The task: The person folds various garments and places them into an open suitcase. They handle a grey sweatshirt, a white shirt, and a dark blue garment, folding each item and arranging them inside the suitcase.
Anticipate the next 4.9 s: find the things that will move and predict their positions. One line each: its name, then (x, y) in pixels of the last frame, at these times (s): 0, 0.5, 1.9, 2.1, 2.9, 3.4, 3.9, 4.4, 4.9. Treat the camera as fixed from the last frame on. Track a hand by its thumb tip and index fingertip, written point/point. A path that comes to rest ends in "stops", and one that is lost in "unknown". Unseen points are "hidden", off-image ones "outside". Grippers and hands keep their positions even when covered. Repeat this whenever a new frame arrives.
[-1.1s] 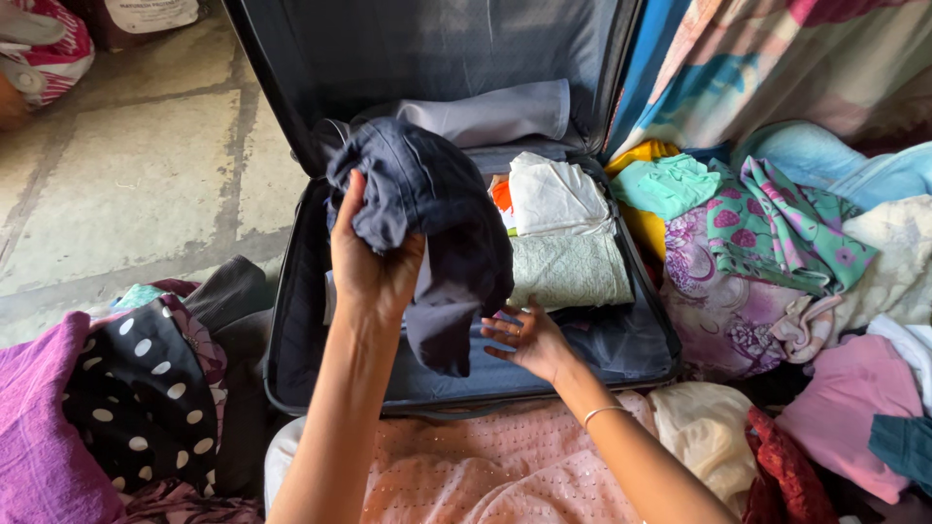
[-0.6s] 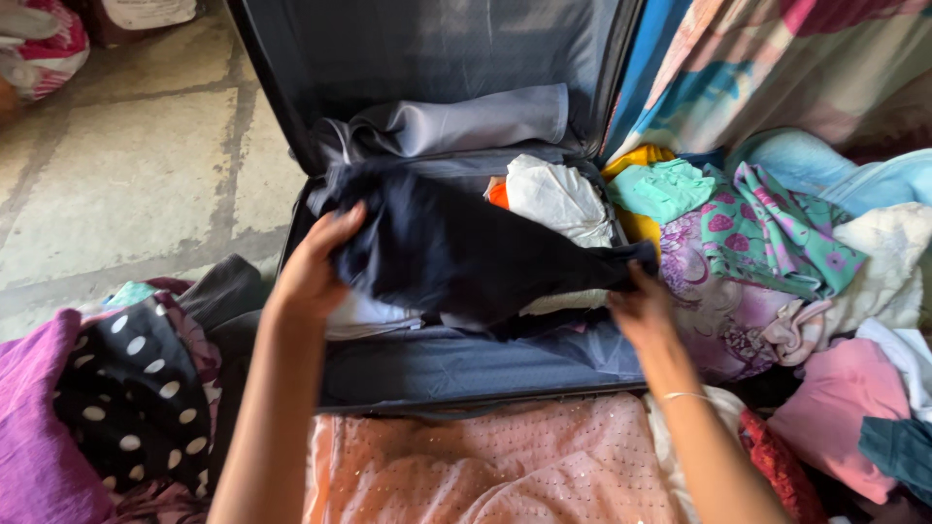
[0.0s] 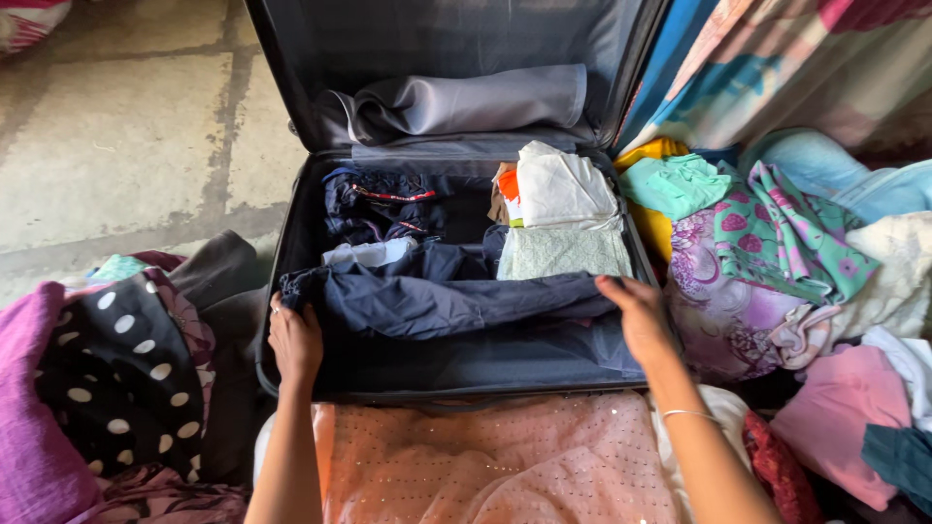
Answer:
dark blue garment: (444, 303) (449, 308) (443, 324) (441, 323) (447, 325) (442, 320) stops
left hand: (308, 302)/(278, 292) (314, 302)/(285, 286) (517, 316)/(519, 281) (519, 324)/(518, 280) (528, 313)/(536, 301) (529, 309)/(526, 310) (522, 301)/(520, 296) (507, 302)/(504, 304) (508, 322)/(514, 318)
right hand: (602, 286)/(597, 287) (603, 283)/(602, 282) (572, 325)/(573, 310) (564, 319)/(557, 310) (552, 313)/(535, 308) (561, 311)/(550, 301) (586, 280)/(580, 298) (558, 312)/(558, 324) (558, 320)/(561, 307)

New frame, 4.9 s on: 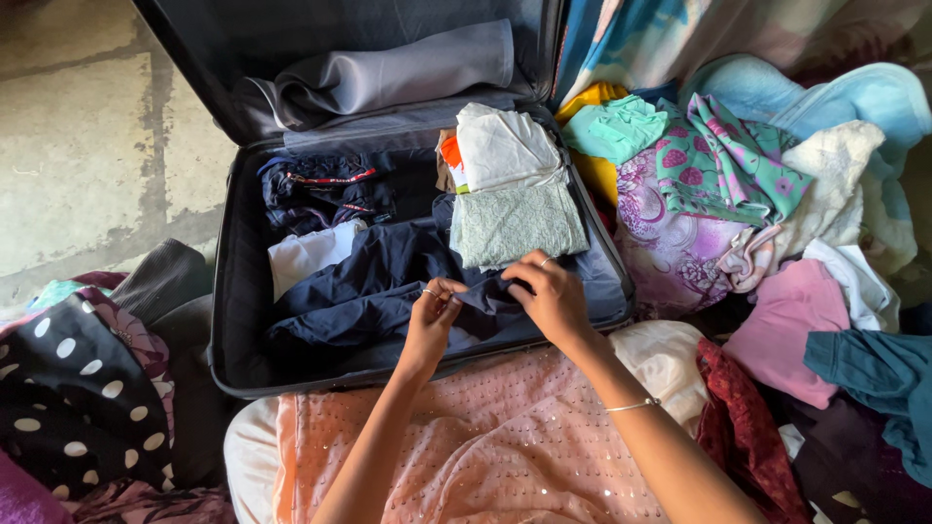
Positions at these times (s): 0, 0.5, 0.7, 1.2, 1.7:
left hand: (461, 297)/(466, 292) (459, 298)/(461, 295) (466, 297)/(466, 295) (490, 304)/(464, 285) (466, 290)/(463, 287)
right hand: (508, 289)/(509, 275) (489, 301)/(474, 289) (492, 303)/(483, 294) (500, 299)/(493, 283) (520, 274)/(530, 274)

